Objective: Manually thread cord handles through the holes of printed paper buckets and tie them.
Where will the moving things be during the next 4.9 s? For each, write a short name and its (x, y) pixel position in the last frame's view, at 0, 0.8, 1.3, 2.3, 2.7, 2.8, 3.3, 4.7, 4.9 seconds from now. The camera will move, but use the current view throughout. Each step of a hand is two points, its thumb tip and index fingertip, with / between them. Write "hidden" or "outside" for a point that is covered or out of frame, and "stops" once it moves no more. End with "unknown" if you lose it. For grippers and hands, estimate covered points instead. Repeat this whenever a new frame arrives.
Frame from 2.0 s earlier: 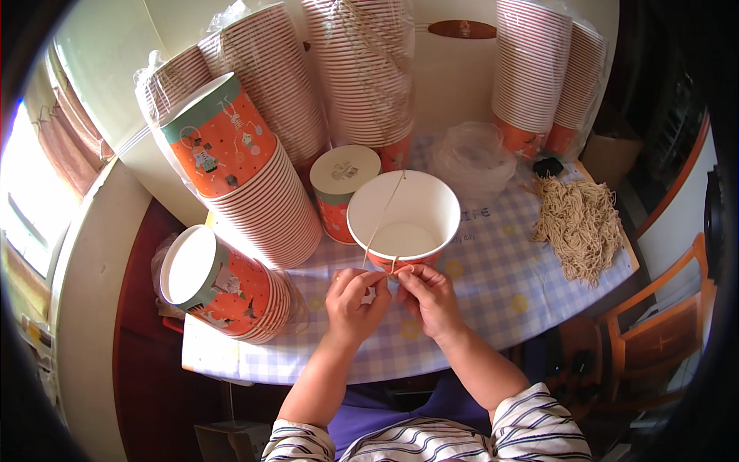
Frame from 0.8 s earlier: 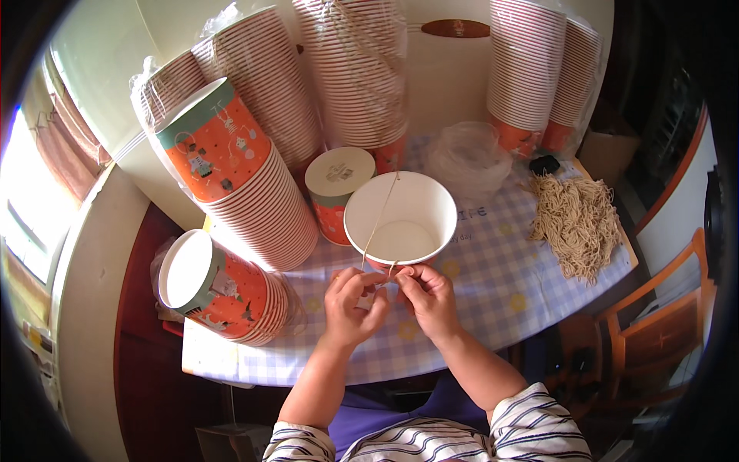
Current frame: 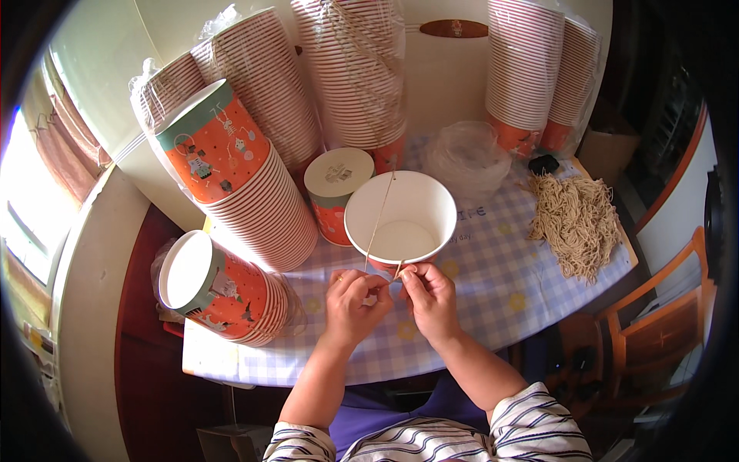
beige cord handle: (371, 240) (371, 241) (371, 241) (368, 241) (369, 242) (371, 242) (376, 243) (408, 180) (402, 179)
left hand: (381, 287)/(382, 285) (383, 292)/(386, 285) (383, 297)/(384, 295) (401, 288)/(401, 278) (402, 291)/(403, 281) (403, 293)/(404, 282) (399, 295)/(404, 288) (386, 263)/(399, 247) (388, 266)/(398, 253)
right hand: (404, 273)/(399, 275) (392, 287)/(390, 283) (412, 272)/(409, 273) (408, 274)/(406, 271) (408, 274)/(405, 272) (409, 270)/(405, 269) (409, 261)/(407, 263) (464, 245)/(461, 240) (449, 267)/(449, 256)

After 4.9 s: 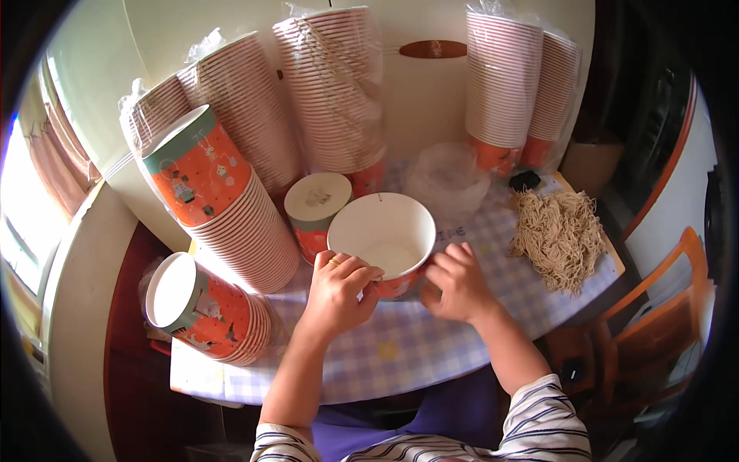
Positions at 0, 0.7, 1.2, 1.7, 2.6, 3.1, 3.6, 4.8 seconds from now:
orange printed paper bucket: (382, 245) (383, 239) (385, 239) (382, 239) (396, 264) (367, 271) (362, 251) (364, 249)
beige cord handle: (381, 201) (386, 281) (386, 282) (387, 283) (451, 232) (421, 259) (400, 274) (406, 269)
left hand: (368, 287)/(377, 274) (374, 284)/(379, 276) (376, 288)/(386, 271) (378, 285)/(385, 274) (345, 291)/(361, 286) (415, 307)/(396, 270) (399, 291)/(396, 277) (401, 276)/(408, 250)
right hand: (429, 286)/(429, 276) (392, 291)/(395, 286) (388, 296)/(389, 288) (389, 296)/(389, 290) (466, 238)/(464, 242) (421, 264)/(417, 261) (396, 286)/(393, 284) (402, 282)/(400, 284)

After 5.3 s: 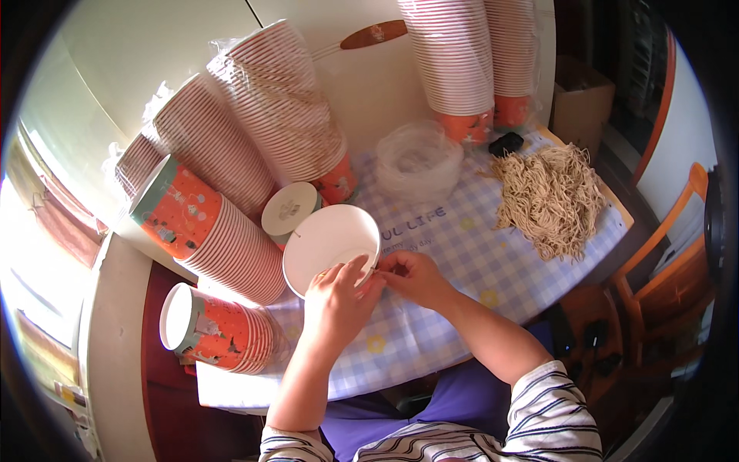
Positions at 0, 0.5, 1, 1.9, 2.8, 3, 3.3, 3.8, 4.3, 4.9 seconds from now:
orange printed paper bucket: (331, 253) (338, 255) (337, 233) (154, 297) (194, 325) stops
left hand: (373, 279)/(362, 259) (337, 300)/(332, 288) (343, 284)/(332, 280) (351, 277)/(345, 269) (364, 279)/(361, 274) stops
right hand: (375, 276)/(378, 273) (380, 308)/(398, 295) (382, 276)/(388, 264) (193, 249)/(176, 247) (199, 279)/(200, 280) (201, 284)/(201, 285) (205, 285)/(205, 286) (208, 291)/(208, 291) (241, 279)/(225, 272) (384, 240)/(387, 240)

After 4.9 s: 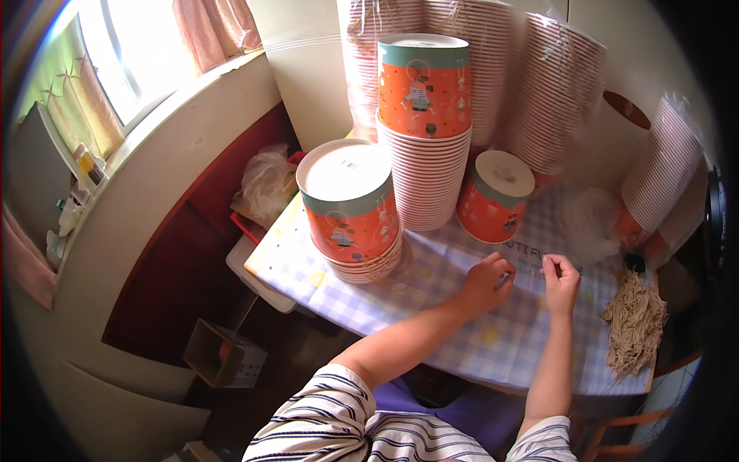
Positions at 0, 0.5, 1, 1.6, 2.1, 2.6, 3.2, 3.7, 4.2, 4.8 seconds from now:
orange printed paper bucket: (494, 198) (494, 198) (522, 202) (541, 247) (542, 273) stops
left hand: (511, 279)/(512, 272) (526, 296)/(526, 292) (520, 285)/(522, 277) (491, 240)/(499, 226) (511, 250)/(497, 259) (511, 245)/(503, 258) (494, 240)/(489, 257) stops
right hand: (545, 260)/(544, 261) (539, 245)/(547, 233) (544, 228)/(556, 219) (567, 276)/(551, 271) (559, 299)/(560, 294) (616, 325)/(620, 316) (615, 329)/(617, 329) (630, 320)/(631, 319) (629, 333)/(629, 331) (683, 204)/(678, 208)

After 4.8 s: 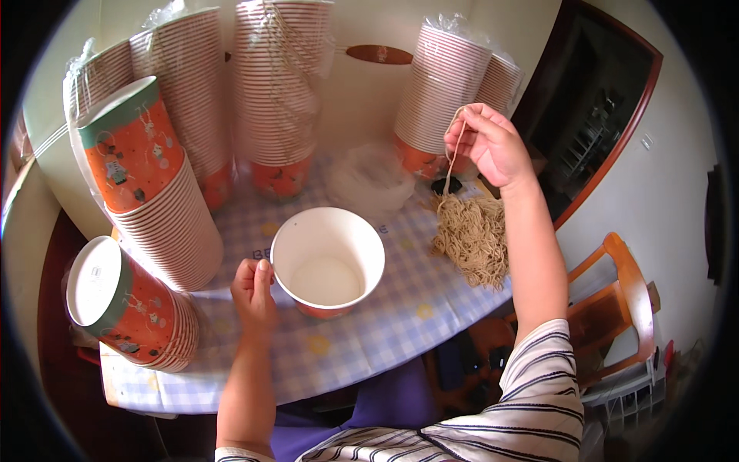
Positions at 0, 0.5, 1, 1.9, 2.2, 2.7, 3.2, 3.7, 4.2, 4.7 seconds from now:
beige cord handle: (453, 156) (387, 216) (374, 214) (362, 251) (333, 244) (327, 236) (324, 240) (321, 237) (319, 236) (307, 220)
left hand: (262, 260)/(268, 276) (330, 250)/(327, 221) (348, 269)/(354, 246) (337, 255)/(334, 255) (324, 249)/(323, 248) (319, 243)/(319, 244) (318, 248)/(316, 246) (312, 245)/(311, 241) (305, 242)/(303, 236) (280, 222)/(289, 220)
right hand: (469, 110)/(463, 117) (399, 165)/(397, 179) (396, 179)/(387, 187) (361, 257)/(337, 204) (334, 255)/(322, 234) (331, 242)/(332, 232) (332, 244)/(332, 236) (331, 242)/(331, 232) (331, 239)/(330, 232) (314, 224)/(316, 226)

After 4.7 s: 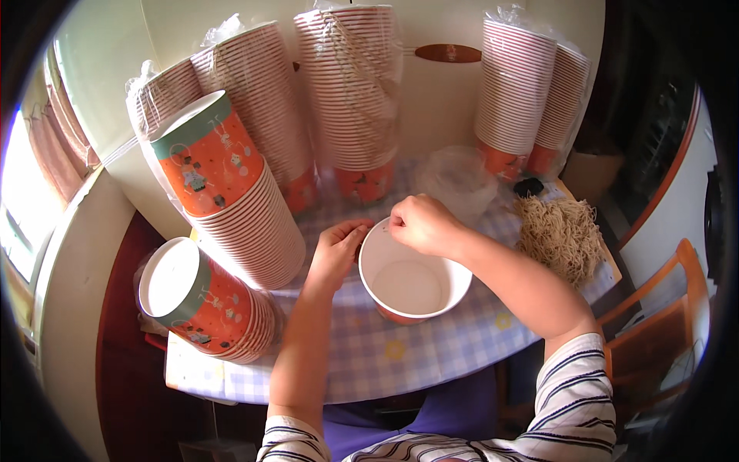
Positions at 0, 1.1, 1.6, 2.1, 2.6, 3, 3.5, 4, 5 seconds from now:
orange printed paper bucket: (415, 269) (412, 269) (414, 269) (417, 270) (419, 273) (410, 240) (406, 240) (408, 232) (408, 230)
beige cord handle: (390, 224) (383, 230) (381, 230) (383, 233) (387, 272) (393, 258) (383, 286) (387, 281) (389, 279)
left hand: (363, 225)/(372, 224) (366, 227)/(375, 227) (373, 230)/(382, 228) (369, 232)/(374, 236) (348, 252)/(354, 254) (361, 286)/(367, 292) (375, 302)/(380, 306) (389, 314)/(389, 308) (374, 296)/(368, 274)
right hand: (397, 228)/(399, 230) (392, 228)/(392, 231) (389, 231)/(391, 232) (393, 235)/(395, 229) (406, 349)/(408, 333) (427, 293)/(434, 295) (386, 320)/(384, 316) (390, 306)/(393, 299) (394, 302)/(395, 307)

